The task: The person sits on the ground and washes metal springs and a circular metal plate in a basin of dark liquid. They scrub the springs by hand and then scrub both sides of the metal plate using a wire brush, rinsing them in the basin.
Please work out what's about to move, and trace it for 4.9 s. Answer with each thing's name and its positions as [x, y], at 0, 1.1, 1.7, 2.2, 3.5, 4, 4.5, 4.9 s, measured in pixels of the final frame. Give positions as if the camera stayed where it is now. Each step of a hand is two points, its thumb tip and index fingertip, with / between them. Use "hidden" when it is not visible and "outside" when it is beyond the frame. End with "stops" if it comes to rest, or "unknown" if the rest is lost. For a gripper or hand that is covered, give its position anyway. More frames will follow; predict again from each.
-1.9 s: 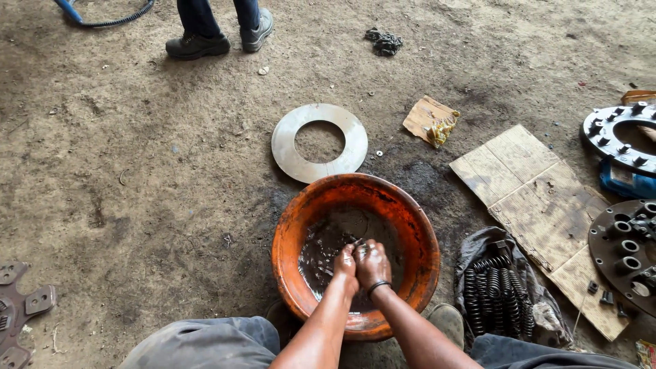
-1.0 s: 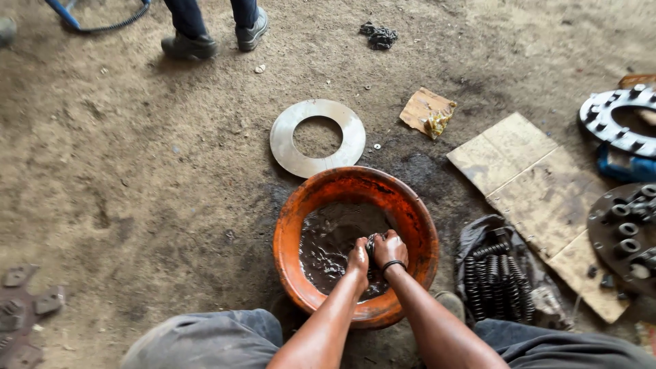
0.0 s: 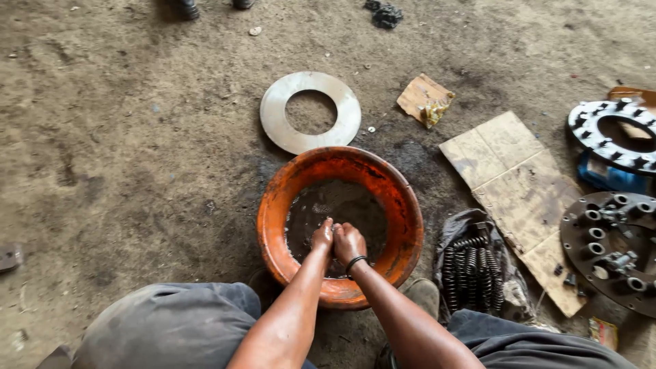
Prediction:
metal coil spring: hidden [324, 240] [309, 233] [333, 252] hidden hidden hidden [316, 239]
dark wire scrubber: hidden [350, 242] [319, 222] [346, 237] [331, 267] [336, 260] [334, 256] [329, 231]
left hand: [330, 218]/[335, 229] [318, 219]/[327, 231] [312, 234]/[319, 235] [336, 230]/[339, 234] [320, 239]/[317, 243] [320, 241]/[312, 240] [315, 243]/[312, 238] [312, 230]/[318, 228]
right hand: [339, 224]/[342, 234] [349, 274]/[346, 255] [322, 230]/[322, 228] [351, 224]/[356, 230] [343, 280]/[341, 268] [339, 275]/[334, 264] [340, 275]/[336, 261] [328, 219]/[327, 221]

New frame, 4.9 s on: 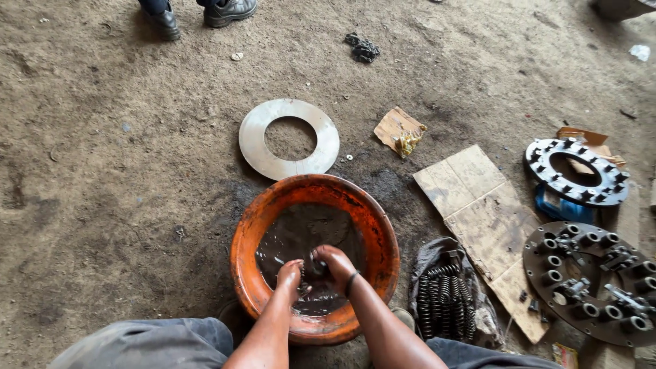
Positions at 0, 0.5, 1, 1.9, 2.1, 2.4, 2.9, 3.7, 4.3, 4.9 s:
metal coil spring: [302, 273] [331, 260] [327, 256] [321, 248] [310, 248] [316, 252] [317, 264] hidden hidden hidden
dark wire scrubber: [317, 264] [335, 255] [336, 254] [338, 252] [321, 254] [332, 244] [336, 277] [328, 269] [323, 258] [316, 242]
left hand: [299, 262]/[304, 261] [330, 248]/[334, 254] [317, 240]/[320, 240] [313, 229]/[315, 227] [302, 229]/[303, 236] [311, 234]/[311, 228] [310, 241]/[313, 241] [307, 276]/[299, 268] [305, 267]/[302, 266] [307, 250]/[316, 250]
right hand: [316, 252]/[315, 255] [341, 243]/[342, 249] [322, 247]/[319, 244] [343, 238]/[333, 244] [312, 256]/[321, 245] [328, 239]/[332, 234] [338, 287]/[337, 280] [327, 295]/[325, 279] [331, 301]/[328, 298] [314, 255]/[305, 243]

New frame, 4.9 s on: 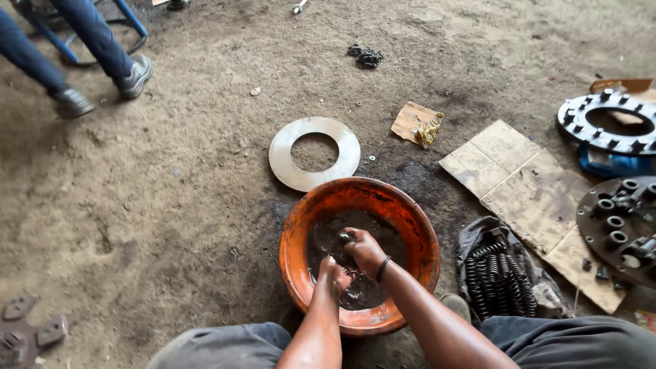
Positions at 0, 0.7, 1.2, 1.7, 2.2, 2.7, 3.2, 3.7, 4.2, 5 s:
dark wire scrubber: [345, 238] [357, 235] [379, 265] [377, 273] [375, 280] [374, 287] [365, 269] [356, 250] [365, 262] [349, 265]
left hand: [341, 249]/[350, 248] [349, 253]/[353, 255] [339, 255]/[342, 263] [348, 253]/[348, 262] [351, 259]/[355, 265] [345, 267]/[348, 271] [346, 272]/[345, 270] [351, 253]/[356, 257] [358, 249]/[353, 259] [340, 262]/[345, 266]
right hand: [345, 250]/[335, 240] [353, 236]/[353, 244] [372, 266]/[379, 270] [372, 274]/[379, 272] [377, 293]/[378, 278] [377, 302]/[373, 287] [366, 302]/[364, 298] [354, 252]/[359, 254] [365, 251]/[361, 258] [344, 270]/[356, 270]

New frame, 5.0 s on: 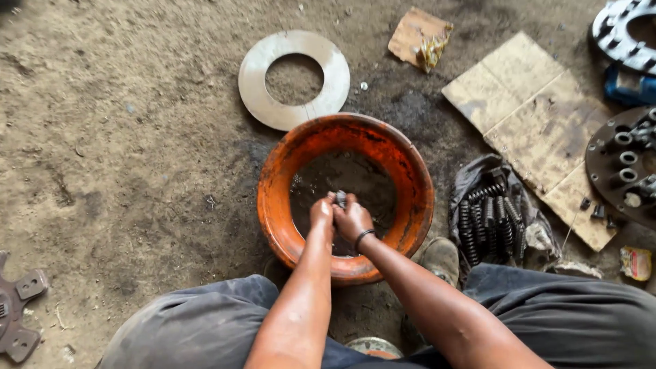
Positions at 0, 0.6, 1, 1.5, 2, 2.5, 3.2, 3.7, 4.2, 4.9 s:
metal coil spring: [337, 200] [345, 204] [346, 201] [348, 195] hidden hidden [522, 227] [520, 239] stops
dark wire scrubber: [342, 197] [369, 197] [368, 199] [368, 203] stops
left hand: [333, 192]/[338, 196] [337, 188]/[344, 191] [334, 189]/[332, 191] [338, 190]/[337, 197] [340, 214]/[334, 216] [337, 214]/[330, 210] [344, 219]/[336, 210] [342, 217]/[334, 212] [343, 194]/[340, 195] [353, 163]/[343, 154]
right hand: [336, 204]/[349, 202] [371, 191]/[381, 194] [362, 205]/[368, 201] [354, 199]/[360, 195] [380, 179]/[387, 176] [569, 172]/[571, 169] [519, 240]/[517, 234] [555, 158]/[552, 153] [371, 159]/[375, 157] [366, 191]/[367, 189]

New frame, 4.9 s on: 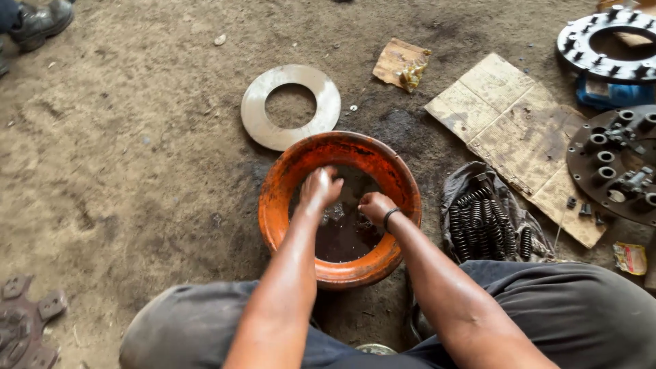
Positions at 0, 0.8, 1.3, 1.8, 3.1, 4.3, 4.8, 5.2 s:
flat ring-shaped metal plate: [291, 107] [291, 107] [291, 107] [291, 107] [291, 107] [281, 100] [281, 90] [243, 115]
dark wire scrubber: [365, 218] hidden hidden hidden hidden [360, 249] [354, 256] [359, 252]
dirty off-white rag: hidden outside outside [202, 323] hidden hidden hidden hidden
right hand: [358, 204]/[360, 202] [358, 204]/[352, 202] [337, 201]/[339, 202] [329, 202]/[333, 202] [332, 240]/[335, 204] [335, 236]/[329, 223] [337, 241]/[333, 233] [336, 239]/[335, 233]

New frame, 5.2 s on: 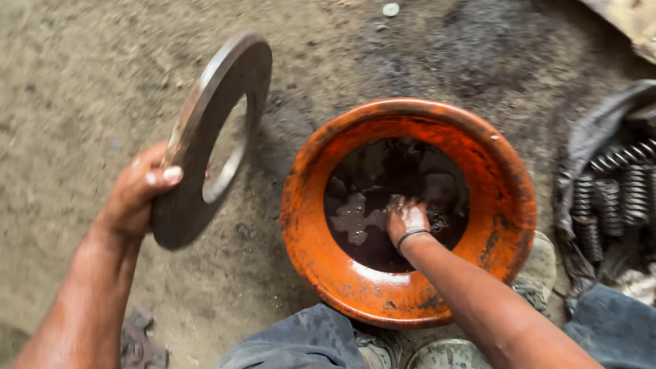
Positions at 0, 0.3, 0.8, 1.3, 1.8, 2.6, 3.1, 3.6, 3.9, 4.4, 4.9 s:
flat ring-shaped metal plate: [218, 144] [210, 212] [231, 202] [227, 199] [231, 226] [345, 217] [342, 210] [355, 185] [360, 169] [360, 158] [356, 165]
dark wire scrubber: [430, 217] [435, 210] [382, 221] [404, 220] [415, 213] [422, 208] [424, 198] [427, 188] [420, 199] [411, 217] [411, 232]
left hand: [173, 171]/[201, 155] [134, 244]/[175, 227] [136, 250]/[177, 223] [101, 277]/[166, 241] [72, 296]/[150, 251] [336, 316]/[389, 268] [321, 252]/[373, 238] [321, 209]/[355, 204] [327, 201]/[334, 176] [320, 192]/[298, 189] [302, 206]/[298, 206]
right hand: [398, 220]/[397, 207] [401, 208]/[400, 193] [381, 222]/[386, 198] [399, 233]/[406, 215] [407, 219]/[414, 206] [427, 215]/[423, 203] [420, 203]/[419, 189] [434, 197]/[431, 184] [428, 211]/[422, 196] [426, 228]/[414, 215] [420, 242]/[411, 228]

